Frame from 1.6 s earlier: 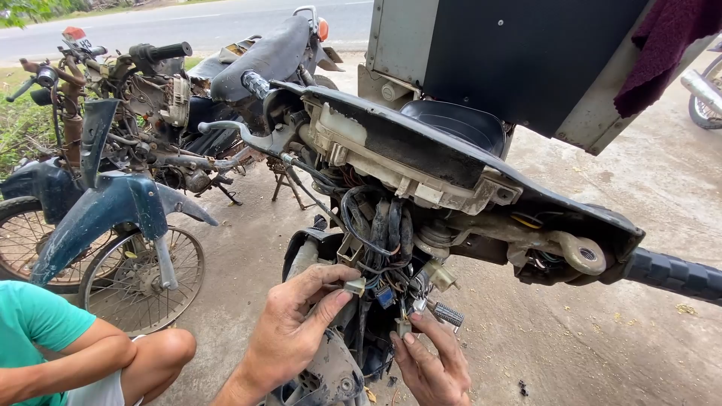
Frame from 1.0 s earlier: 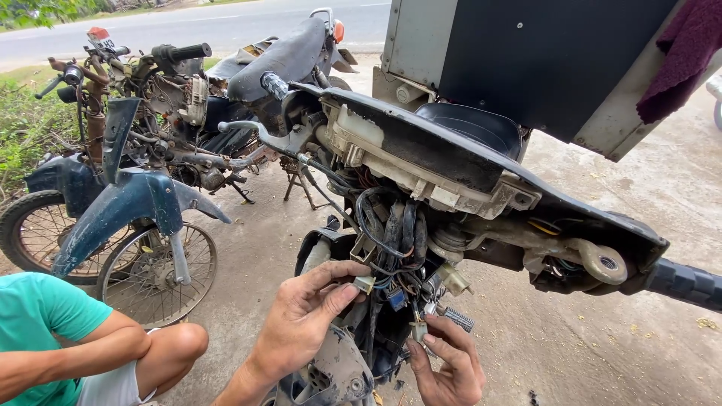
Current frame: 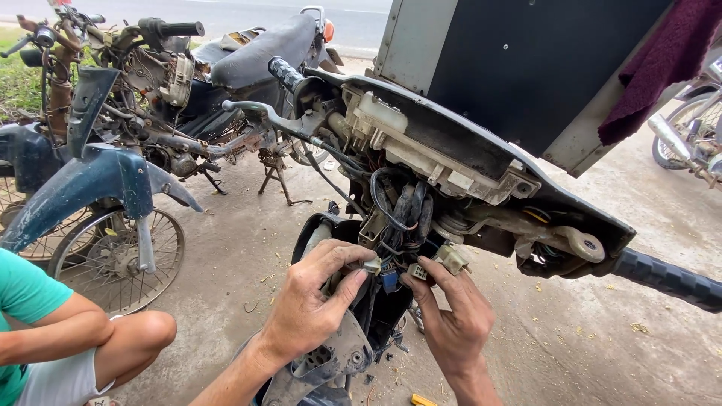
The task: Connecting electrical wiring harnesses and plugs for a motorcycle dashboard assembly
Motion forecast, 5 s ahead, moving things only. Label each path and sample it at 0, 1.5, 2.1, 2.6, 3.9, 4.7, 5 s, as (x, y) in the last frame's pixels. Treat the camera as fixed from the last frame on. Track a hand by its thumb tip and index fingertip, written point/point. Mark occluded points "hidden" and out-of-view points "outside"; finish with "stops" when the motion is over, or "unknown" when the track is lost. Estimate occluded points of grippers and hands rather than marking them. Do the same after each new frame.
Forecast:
small white connector plug: (371, 266) hidden (390, 265) hidden hidden (366, 270) (366, 270)
large cream connector socket: (452, 259) (452, 259) (438, 260) (442, 246) (446, 266) stops
left hand: (362, 278)/(374, 257) (418, 283)/(421, 249) (395, 273)/(401, 253) (396, 285)/(404, 275) (390, 297)/(407, 278) (384, 287)/(383, 264) (393, 299)/(381, 266)
right hand: (412, 281)/(424, 264) (413, 288)/(423, 273) (421, 305)/(433, 279) (445, 280)/(437, 264) (409, 300)/(424, 263) (410, 298)/(427, 316) (400, 322)/(413, 337)

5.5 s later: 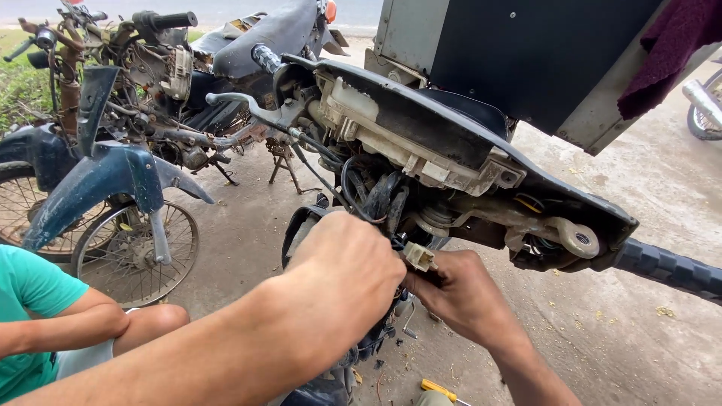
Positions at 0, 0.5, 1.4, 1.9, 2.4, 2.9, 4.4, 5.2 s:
black wiring harness bundle: (378, 203) (388, 194) (377, 227) (382, 231) (382, 228) (380, 232) (387, 230) (374, 236)
grey multi-pin connector: hidden hidden (353, 281) (370, 283) (368, 282) (367, 280) hidden hidden
left hand: (364, 285)/(346, 285) (384, 274)/(372, 270) (349, 290)/(348, 269) (365, 289)/(371, 275) (396, 301)/(392, 275) (373, 295)/(362, 270) (360, 282)/(368, 272) (352, 276)/(354, 272)
right hand: (402, 283)/(421, 295) (400, 293)/(396, 294) (392, 287)/(398, 262) (404, 280)/(406, 265) (411, 283)/(408, 265) (409, 283)/(410, 263) (413, 285)/(417, 260) (386, 308)/(417, 270)

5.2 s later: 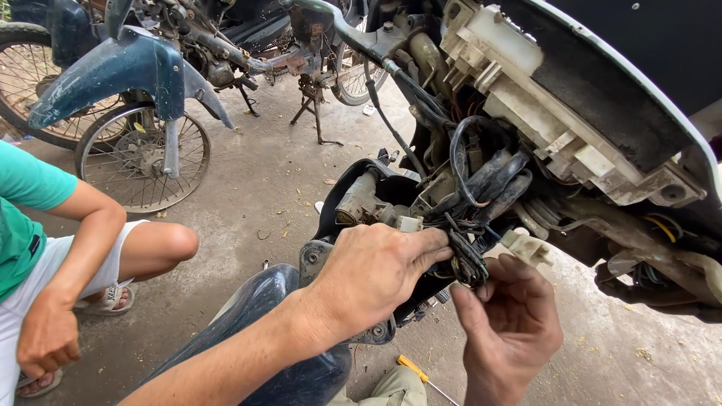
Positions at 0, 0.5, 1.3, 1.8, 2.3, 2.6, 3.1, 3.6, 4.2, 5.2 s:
black wiring harness bundle: (472, 212) (476, 217) (478, 204) (492, 194) (505, 187) (509, 189) (537, 171) (541, 170) (522, 174) (546, 174)
large cream connector socket: (527, 248) (527, 248) (527, 248) (535, 253) (520, 259) (511, 262) (555, 266) hidden hidden hidden
left hand: (442, 252)/(439, 247) (425, 262)/(426, 254) (499, 258)/(460, 271) (487, 263)/(474, 261) (494, 257)/(549, 213) (475, 230)/(516, 199) (566, 254)/(525, 232) (604, 253)/(546, 249) (519, 271)/(515, 256) (529, 272)/(514, 253)
right hand: (458, 296)/(506, 263) (467, 294)/(513, 284) (471, 299)/(515, 262) (490, 254)/(486, 278) (495, 263)/(484, 248) (496, 271)/(494, 239) (496, 267)/(486, 255) (508, 267)/(502, 283) (504, 274)/(508, 281) (531, 277)/(515, 274)

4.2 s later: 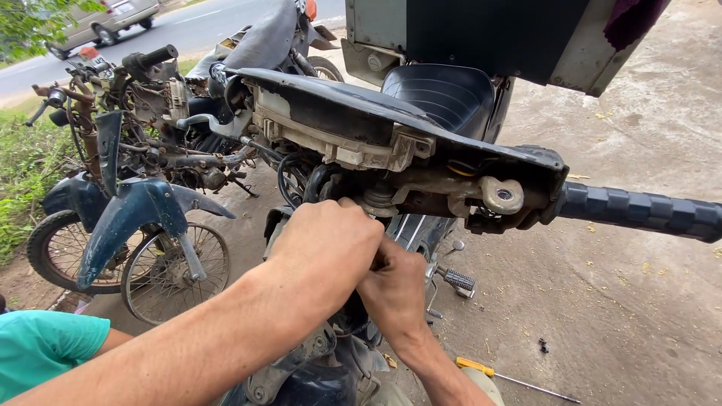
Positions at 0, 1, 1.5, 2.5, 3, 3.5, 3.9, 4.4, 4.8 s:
black wiring harness bundle: (322, 186) (324, 182) (330, 193) (322, 202) (320, 198) (324, 196) (326, 204) stops
left hand: (348, 255)/(347, 245) (345, 255)/(335, 245) (347, 252)/(340, 238) (307, 249)/(318, 221) (309, 254)/(317, 228) (322, 251)/(337, 218) (330, 254)/(337, 234) (345, 249)/(347, 241) (349, 249)/(352, 239)
right hand: (352, 261)/(356, 265) (352, 257)/(349, 259) (377, 264)/(349, 244) (368, 289)/(343, 251) (382, 276)/(349, 240) (377, 282)/(350, 238) (375, 284)/(348, 239) (371, 303)/(347, 242) (364, 290)/(348, 244)

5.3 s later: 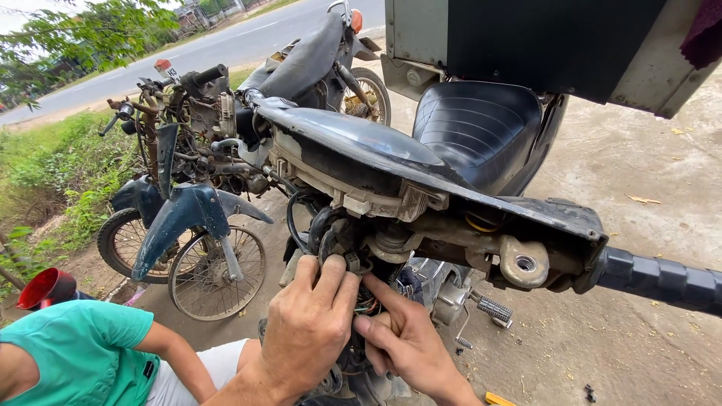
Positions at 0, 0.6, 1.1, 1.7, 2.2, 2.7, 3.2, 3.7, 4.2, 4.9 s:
black wiring harness bundle: (333, 239) (325, 240) (323, 236) (316, 219) (318, 224) (339, 272) (312, 221) (301, 256) (300, 256) (299, 245)
large cream connector socket: hidden hidden hidden hidden hidden hidden hidden (248, 297) (260, 286) (257, 289)
grey multi-pin connector: (353, 262) hidden hidden hidden hidden hidden hidden (348, 243) stops
left hand: (346, 288)/(350, 278) (335, 288)/(341, 280) (328, 292)/(331, 276) (336, 266)/(330, 262) (327, 278)/(325, 262) (310, 267)/(304, 273) (341, 259)/(339, 255) (287, 322)/(290, 304) (275, 299)/(280, 293) (282, 287)/(271, 294)
right hand: (363, 324)/(358, 277) (356, 294)/(352, 298) (352, 282)/(353, 286) (361, 283)/(364, 301) (371, 306)/(368, 292) (365, 283)/(362, 280) (372, 299)/(365, 292) (346, 296)/(332, 291) (335, 301)/(329, 273) (321, 296)/(316, 280)

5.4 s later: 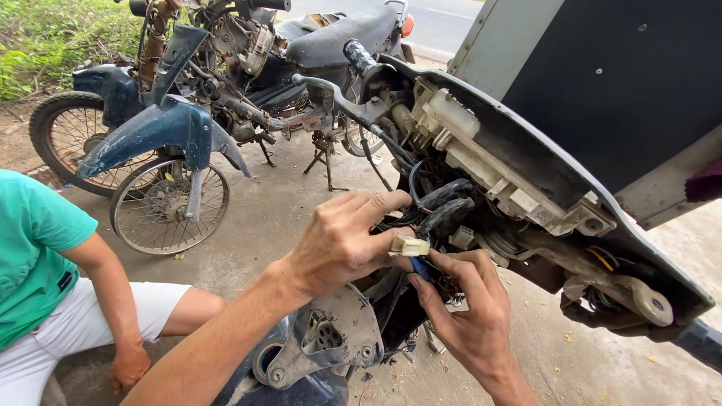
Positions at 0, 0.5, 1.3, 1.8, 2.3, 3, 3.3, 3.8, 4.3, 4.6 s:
black wiring harness bundle: (440, 221) (422, 225) (448, 231) (448, 238) (430, 226) (421, 229) (420, 235) (408, 250) (409, 240) (418, 232)
large cream connector socket: (411, 246) (420, 255) (447, 276) stops
left hand: (416, 261)/(401, 234) (393, 243)/(404, 208) (422, 242)/(433, 227) (423, 238)/(429, 235) (404, 245)/(417, 242) (389, 261)/(407, 209) (395, 251)/(401, 223) (393, 256)/(400, 230) (388, 250)/(395, 228) (390, 235)/(398, 225)
right hand: (416, 283)/(433, 253) (416, 288)/(431, 268) (469, 286)/(490, 273) (462, 279)/(483, 263) (442, 264)/(435, 223) (433, 266)/(432, 233) (416, 282)/(420, 219) (397, 253)/(400, 199) (425, 274)/(419, 233) (438, 268)/(430, 229)

